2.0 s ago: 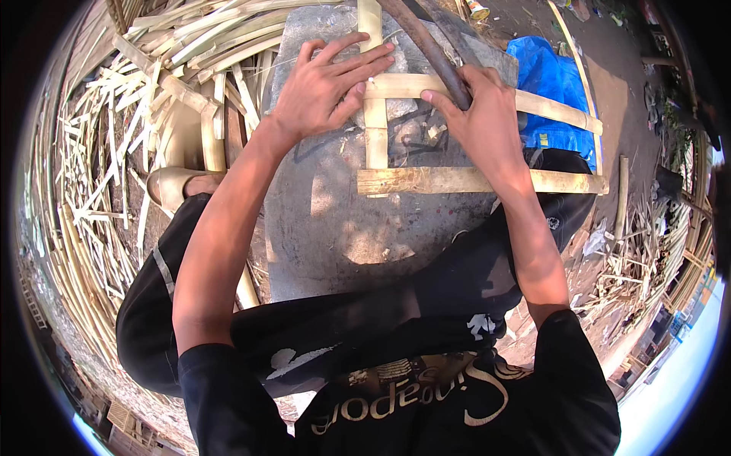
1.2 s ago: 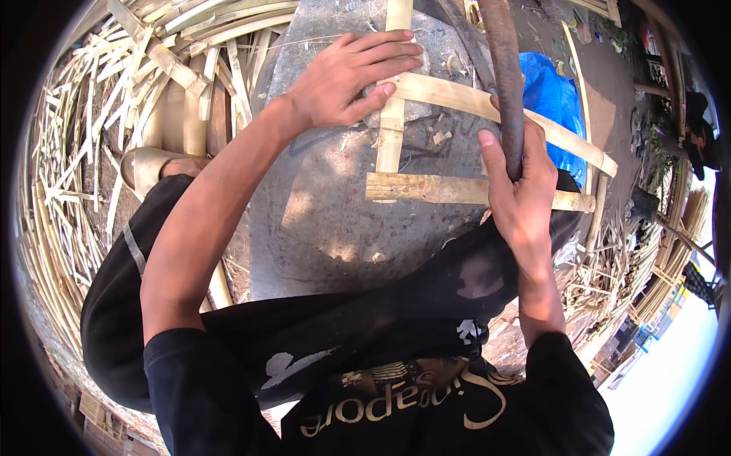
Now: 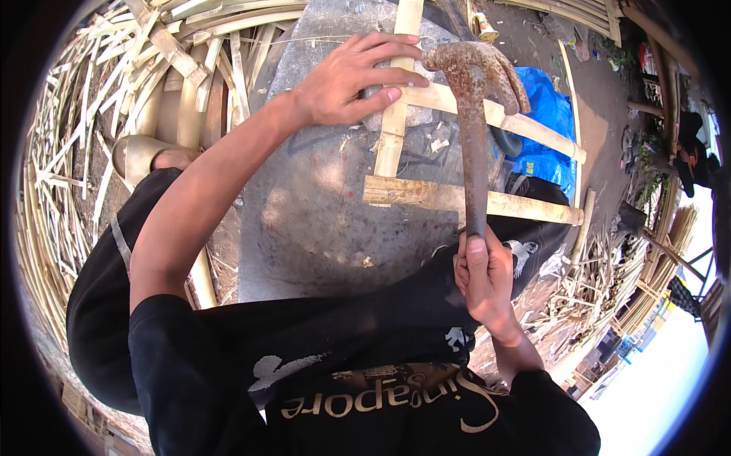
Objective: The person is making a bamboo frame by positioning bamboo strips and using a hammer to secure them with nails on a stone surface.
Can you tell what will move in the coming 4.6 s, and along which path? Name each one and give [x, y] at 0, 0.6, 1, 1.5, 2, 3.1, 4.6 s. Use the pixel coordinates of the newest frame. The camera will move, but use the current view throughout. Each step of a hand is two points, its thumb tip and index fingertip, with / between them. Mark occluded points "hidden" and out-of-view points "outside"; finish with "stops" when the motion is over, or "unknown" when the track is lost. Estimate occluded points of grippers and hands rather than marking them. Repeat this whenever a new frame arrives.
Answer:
rusty claw hammer: [472, 114] [491, 134] [466, 130] [471, 132] [538, 151] [450, 140] [479, 175]
bamboo strip frame: [493, 112] [464, 104] [501, 119] [512, 124] [492, 110] [502, 118] [488, 107]
left hand: [397, 93]/[413, 81] [397, 96]/[395, 83] [390, 93]/[415, 81] [397, 93]/[418, 81] [396, 90]/[417, 78] [387, 94]/[395, 80] [384, 99]/[411, 74]
right hand: [469, 236]/[461, 254] [475, 247]/[468, 264] [477, 247]/[482, 258] [469, 248]/[469, 261] [482, 263]/[470, 268] [447, 243]/[433, 251] [456, 271]/[456, 280]

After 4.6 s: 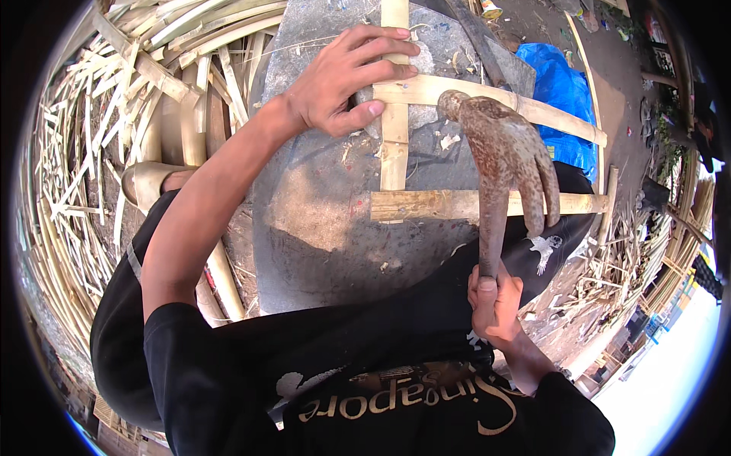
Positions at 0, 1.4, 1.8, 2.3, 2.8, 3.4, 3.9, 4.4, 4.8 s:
rusty claw hammer: [495, 171] [524, 46] [440, 165] [437, 170] [469, 141] [481, 141] [506, 141] [552, 151] [447, 184]
bamboo strip frame: [497, 98] [501, 103] [498, 100] [496, 101] [504, 105] [530, 115] [469, 103] [486, 99] [485, 100]
left hand: [380, 101]/[407, 69] [393, 96]/[419, 73] [391, 97]/[419, 72] [390, 96]/[419, 72] [400, 93]/[409, 70] [398, 96]/[427, 68] [396, 94]/[425, 65] [397, 97]/[426, 67] [383, 103]/[423, 67]
right hand: [474, 277]/[476, 283] [520, 158]/[522, 162] [511, 201]/[538, 186] [510, 202]/[532, 191] [480, 240]/[475, 246] [479, 242]/[471, 242] [476, 236]/[467, 241] [490, 248]/[475, 260] [507, 225]/[526, 210]

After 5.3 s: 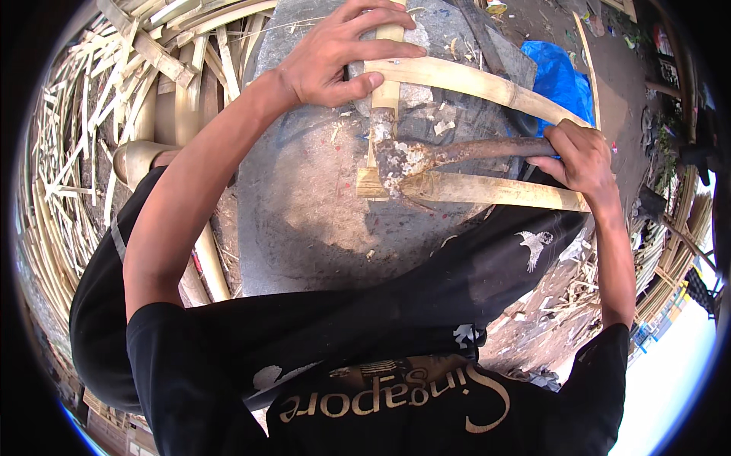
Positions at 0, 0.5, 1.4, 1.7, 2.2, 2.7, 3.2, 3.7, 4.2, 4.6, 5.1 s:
rusty claw hammer: [448, 154] [478, 113] [437, 153] [507, 115] [503, 140] [558, 164] [543, 137] [556, 48] [476, 57] outside [415, 5]
bamboo strip frame: [485, 85] [492, 87] [496, 89] [482, 85] [467, 85] [487, 93] [488, 87] [516, 96] [510, 98] stops
left hand: [379, 81]/[417, 48] [385, 74]/[406, 51] [388, 78]/[417, 50] [388, 78]/[418, 51] [385, 80]/[422, 50] [388, 82]/[422, 54] [391, 79]/[419, 52] [390, 80]/[418, 39] [380, 77]/[386, 20] [381, 81]/[328, 85] [409, 73]/[353, 120]
right hand: [531, 157]/[550, 135] [550, 143]/[565, 123] [516, 186]/[535, 172] [502, 223]/[488, 237] [471, 235]/[461, 227] [471, 243]/[457, 254] [476, 241]/[452, 255] [513, 133]/[521, 166] [463, 149]/[467, 176] [460, 71]/[487, 85] [442, 77]/[480, 85]

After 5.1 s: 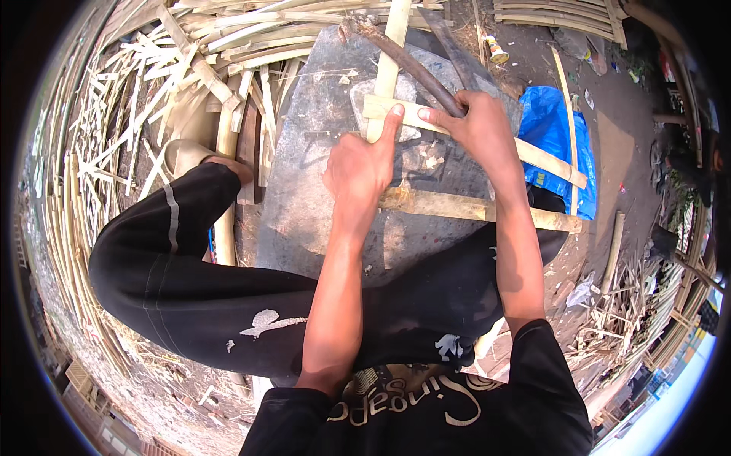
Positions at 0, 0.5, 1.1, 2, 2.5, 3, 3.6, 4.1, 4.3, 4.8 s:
rusty claw hammer: [405, 60] [406, 60] [437, 132] [457, 146] [458, 159] [472, 152] [433, 144] [430, 150] [426, 149] [434, 143]
bamboo strip frame: [480, 132] [473, 133] [472, 131] [477, 134] [470, 139] [447, 123] [470, 126] [472, 136] [470, 136] [467, 120]
left hand: [400, 113]/[360, 151] [419, 115]/[340, 134] [417, 120]/[364, 124] [413, 122]/[365, 125] [403, 127]/[365, 123] [417, 123]/[366, 124] [411, 121]/[359, 121] [388, 133]/[367, 162] [384, 137]/[363, 172] [379, 116]/[370, 156]
right hand: [425, 116]/[459, 123] [425, 115]/[458, 122] [474, 201]/[472, 224] [463, 217]/[461, 225] [455, 228]/[450, 231] [459, 228]/[451, 236] [457, 215]/[454, 244] [452, 223]/[445, 253] [449, 222]/[445, 251] [452, 215]/[444, 245]

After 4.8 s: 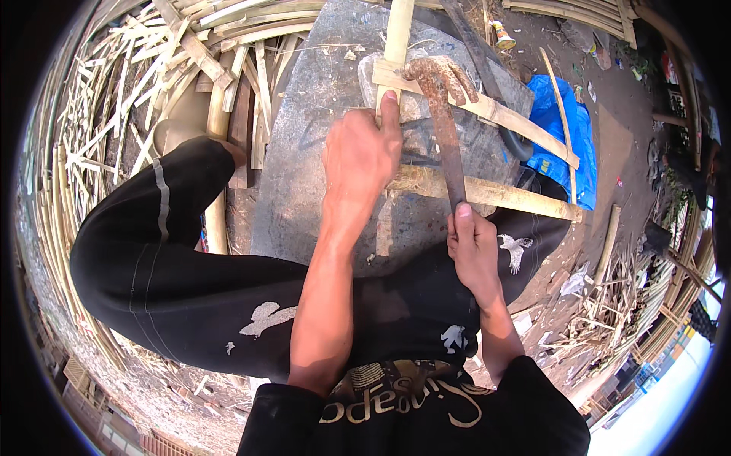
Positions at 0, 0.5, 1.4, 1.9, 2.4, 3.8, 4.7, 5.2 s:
rusty claw hammer: [444, 128] [453, 112] [429, 106] [442, 96] [449, 89] [437, 94] [626, 156] [577, 136]
bamboo strip frame: [482, 106] [483, 84] [474, 73] [474, 70] [482, 81] [487, 85] [492, 63] [455, 97]
left hand: [388, 97]/[375, 140] [377, 84]/[343, 105] [375, 81]/[356, 103] [377, 80]/[359, 102] [382, 79]/[366, 100] [383, 81]/[364, 103] [340, 84]/[314, 84] [291, 121]/[270, 111]
right hand: [462, 205]/[451, 236] [466, 196]/[453, 231] [453, 184]/[445, 214] [471, 187]/[462, 218] [471, 186]/[463, 214] [472, 172]/[470, 207] [596, 171]/[591, 196] [547, 157]/[545, 162]

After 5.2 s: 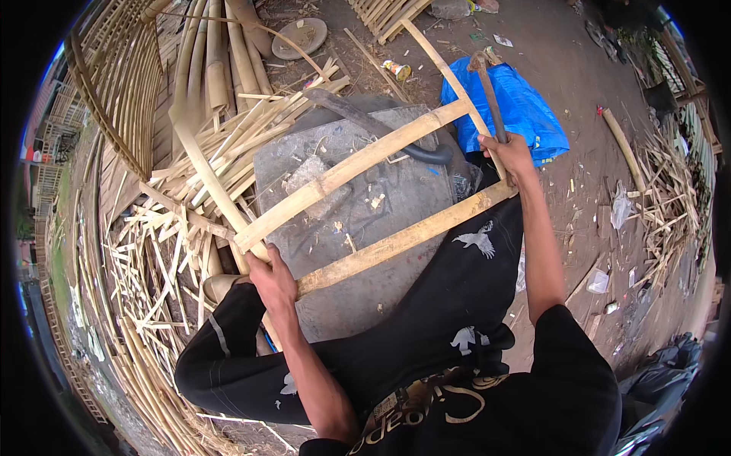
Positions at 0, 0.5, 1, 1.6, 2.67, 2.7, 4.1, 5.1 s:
rusty claw hammer: [490, 97] [486, 95] [463, 89] [388, 126] [360, 142] stops
bamboo strip frame: [360, 162] [342, 180] [301, 190] [253, 206] [251, 222] [251, 222] [256, 224] [258, 221]
left hand: [269, 246]/[258, 244] [256, 260]/[254, 260] [222, 265]/[216, 274] [180, 269]/[175, 279] [190, 291]/[191, 295] [189, 292]/[190, 295] [245, 231]/[232, 210] [227, 274]/[224, 303]
right hand: [479, 137]/[485, 141] [471, 120]/[474, 131] [436, 110]/[438, 123] [351, 153]/[360, 165] [331, 172]/[350, 177] [331, 173]/[350, 178] [331, 180]/[351, 189] [330, 179]/[348, 189]

